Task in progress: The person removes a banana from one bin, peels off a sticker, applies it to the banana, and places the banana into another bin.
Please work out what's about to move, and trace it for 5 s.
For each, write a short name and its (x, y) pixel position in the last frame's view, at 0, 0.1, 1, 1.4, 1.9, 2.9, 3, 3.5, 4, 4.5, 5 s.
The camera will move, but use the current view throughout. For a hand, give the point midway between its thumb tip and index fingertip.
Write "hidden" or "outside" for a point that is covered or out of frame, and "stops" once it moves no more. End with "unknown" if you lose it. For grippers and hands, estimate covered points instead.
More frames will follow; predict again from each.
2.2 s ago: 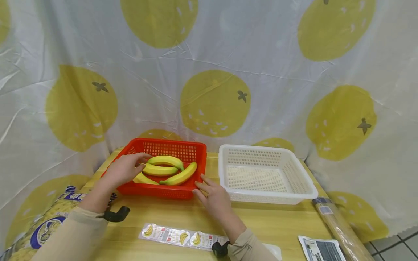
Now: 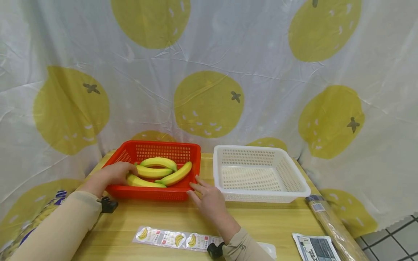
yellow banana: (143, 182) (144, 182) (147, 177) (156, 181) (180, 215) (185, 228) stops
white sticker backing strip: (204, 242) (204, 242) (204, 242) (204, 242) (200, 244) (220, 248) (221, 248) (222, 249) (222, 249) (223, 253) (237, 251)
banana label sticker: (148, 235) (148, 235) (148, 235) (148, 235) (148, 235) (164, 250) (166, 248) (167, 248) (167, 248) (166, 253) (176, 243)
left hand: (128, 182) (128, 181) (129, 175) (134, 181) (157, 215) (165, 229) (160, 235) (156, 247) (157, 247) (157, 247) (168, 234)
right hand: (184, 188) (184, 188) (184, 189) (186, 191) (195, 245) (217, 249) (218, 249) (219, 249) (219, 249) (213, 242) (182, 239)

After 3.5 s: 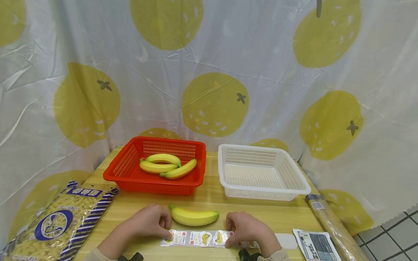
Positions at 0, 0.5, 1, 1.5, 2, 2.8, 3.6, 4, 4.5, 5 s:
white sticker backing strip: (227, 239) (227, 239) (228, 242) (242, 240) (241, 236) (240, 231) stops
banana label sticker: (174, 237) (175, 237) (174, 242) (184, 233) (187, 228) (199, 216) (197, 223) stops
left hand: (165, 236) (165, 236) (166, 235) (176, 223) (179, 219) (192, 224) stops
right hand: (223, 240) (224, 240) (218, 233) (190, 228) (192, 230) (195, 221) (192, 225) stops

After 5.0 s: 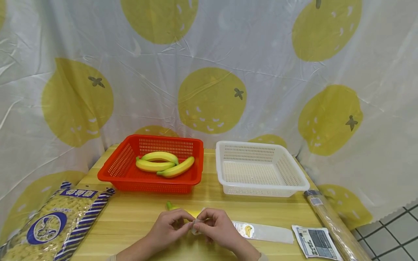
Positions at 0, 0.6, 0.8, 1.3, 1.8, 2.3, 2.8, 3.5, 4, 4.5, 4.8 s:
banana label sticker: (195, 221) (197, 218) (197, 217) (196, 216) (196, 215) (196, 215) (196, 214) (196, 213) (194, 209) stops

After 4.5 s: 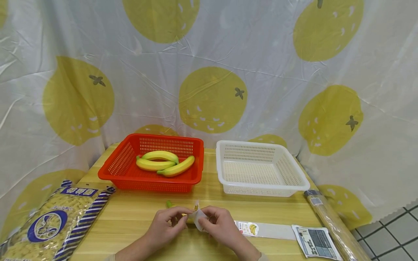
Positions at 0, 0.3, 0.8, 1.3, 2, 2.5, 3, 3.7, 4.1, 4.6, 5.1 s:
yellow banana: (191, 216) (191, 216) (191, 216) (191, 216) (195, 211) (192, 211) (194, 210) (195, 225) stops
white sticker backing strip: (240, 228) (240, 228) (240, 227) (242, 225) (249, 216) (240, 215) (241, 212) (228, 203) stops
banana label sticker: (195, 210) (195, 209) (194, 210) (192, 210) (194, 209) (191, 207) (188, 210) (195, 225) (199, 220) (192, 220) (194, 216)
left hand: (184, 217) (184, 217) (182, 217) (181, 216) (182, 215) (182, 215) (181, 215) (187, 226) (185, 227) (187, 215) (184, 218)
right hand: (192, 219) (192, 218) (193, 217) (198, 212) (213, 194) (200, 211) (200, 212) (192, 223) (199, 214) (194, 221) (194, 214)

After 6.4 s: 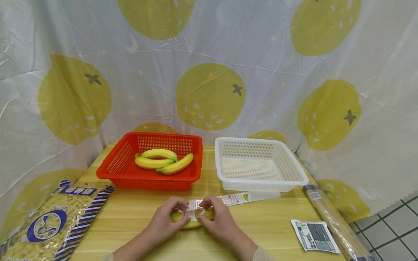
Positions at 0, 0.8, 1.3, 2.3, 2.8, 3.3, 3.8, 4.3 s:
yellow banana: (193, 220) (193, 220) (193, 220) (192, 220) (193, 220) (201, 223) (223, 228) (249, 206)
banana label sticker: (194, 215) (193, 215) (194, 216) (194, 215) (196, 216) (206, 219) (228, 225) (259, 205)
left hand: (184, 215) (185, 219) (187, 219) (184, 218) (186, 213) (217, 186) (221, 178) (221, 179)
right hand: (195, 212) (193, 218) (191, 220) (194, 216) (196, 221) (210, 224) (230, 229) (259, 210)

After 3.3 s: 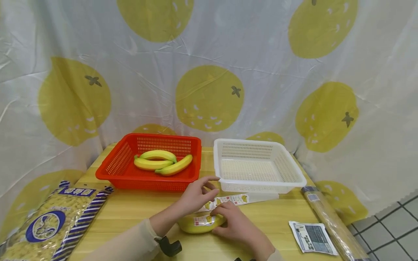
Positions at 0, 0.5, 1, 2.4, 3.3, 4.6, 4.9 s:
yellow banana: (199, 224) (221, 229) (246, 207) (234, 162) (235, 162) (238, 160) (238, 160)
banana label sticker: (204, 220) (225, 226) (256, 206) (238, 160) stops
left hand: (215, 187) (219, 179) (219, 180) (219, 180) (220, 180) (157, 164) (156, 171)
right hand: (208, 225) (228, 231) (256, 211) (243, 165) (239, 159) (186, 181) (186, 181)

